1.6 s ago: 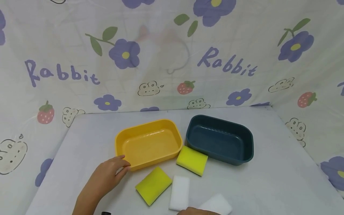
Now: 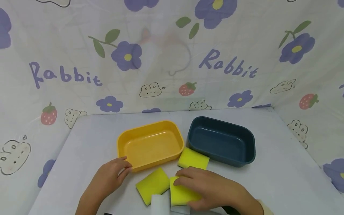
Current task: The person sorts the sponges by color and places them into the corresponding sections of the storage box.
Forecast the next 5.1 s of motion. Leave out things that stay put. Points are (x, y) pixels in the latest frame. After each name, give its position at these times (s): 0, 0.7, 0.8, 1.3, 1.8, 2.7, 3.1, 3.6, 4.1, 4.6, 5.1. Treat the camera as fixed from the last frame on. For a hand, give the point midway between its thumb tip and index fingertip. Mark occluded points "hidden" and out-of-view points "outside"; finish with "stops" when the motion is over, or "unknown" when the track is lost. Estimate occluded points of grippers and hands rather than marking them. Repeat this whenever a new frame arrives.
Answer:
yellow sponge with dark scouring side: (185, 191) (177, 171) (175, 171) (166, 164) (159, 158) (153, 150) (150, 150) (147, 150) (144, 153) (143, 155) (143, 156)
right hand: (182, 187) (175, 169) (173, 168) (165, 160) (160, 155) (154, 149) (151, 149) (148, 149) (146, 151) (145, 153) (145, 154)

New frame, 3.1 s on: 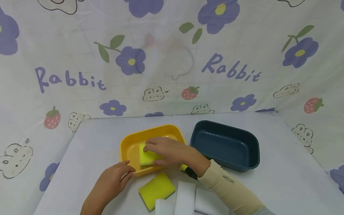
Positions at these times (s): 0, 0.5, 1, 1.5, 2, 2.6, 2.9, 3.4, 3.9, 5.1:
yellow sponge with dark scouring side: (153, 154) (150, 153) (147, 157) (146, 159) stops
right hand: (154, 153) (151, 152) (149, 155) (148, 157) (148, 158) (147, 159) (146, 159) (146, 158) (153, 153) (170, 172)

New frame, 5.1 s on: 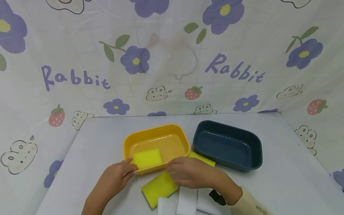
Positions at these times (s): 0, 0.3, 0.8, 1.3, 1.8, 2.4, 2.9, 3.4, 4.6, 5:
yellow sponge with dark scouring side: (160, 189) (160, 189) (160, 189) (160, 190) (160, 189) (161, 190) (163, 188) (166, 180) (170, 149) (172, 146)
right hand: (173, 171) (171, 179) (170, 181) (169, 181) (168, 181) (169, 180) (172, 179) (174, 173) (178, 146) (179, 143)

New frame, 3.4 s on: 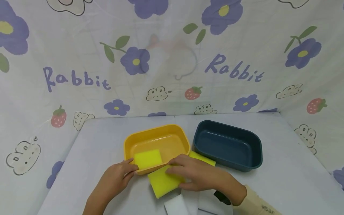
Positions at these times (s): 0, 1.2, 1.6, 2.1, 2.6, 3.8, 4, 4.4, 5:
yellow sponge with dark scouring side: (166, 180) (170, 148) (173, 146) (173, 146) (172, 147) (168, 142) stops
right hand: (175, 173) (178, 145) (180, 143) (180, 143) (179, 143) (176, 137) stops

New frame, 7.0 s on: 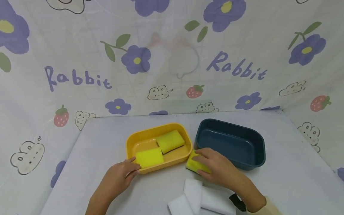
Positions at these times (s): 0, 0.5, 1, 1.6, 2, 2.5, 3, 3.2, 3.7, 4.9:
yellow sponge with dark scouring side: (200, 164) (201, 164) (201, 164) (200, 164) (201, 164) (200, 166) (201, 167) (202, 167) (203, 168) (193, 147)
right hand: (195, 161) (199, 166) (200, 167) (201, 167) (201, 167) (201, 167) (202, 168) (202, 168) (203, 169) (196, 149)

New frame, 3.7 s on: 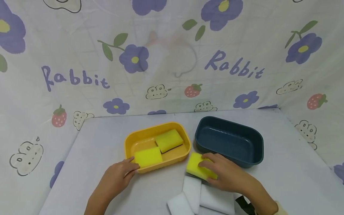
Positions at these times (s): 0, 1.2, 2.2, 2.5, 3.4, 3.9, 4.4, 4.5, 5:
yellow sponge with dark scouring side: (202, 167) (192, 146) (178, 138) (171, 138) (158, 140) (149, 142) (145, 142) stops
right hand: (202, 167) (194, 148) (181, 140) (176, 140) (163, 141) (155, 142) (152, 141) stops

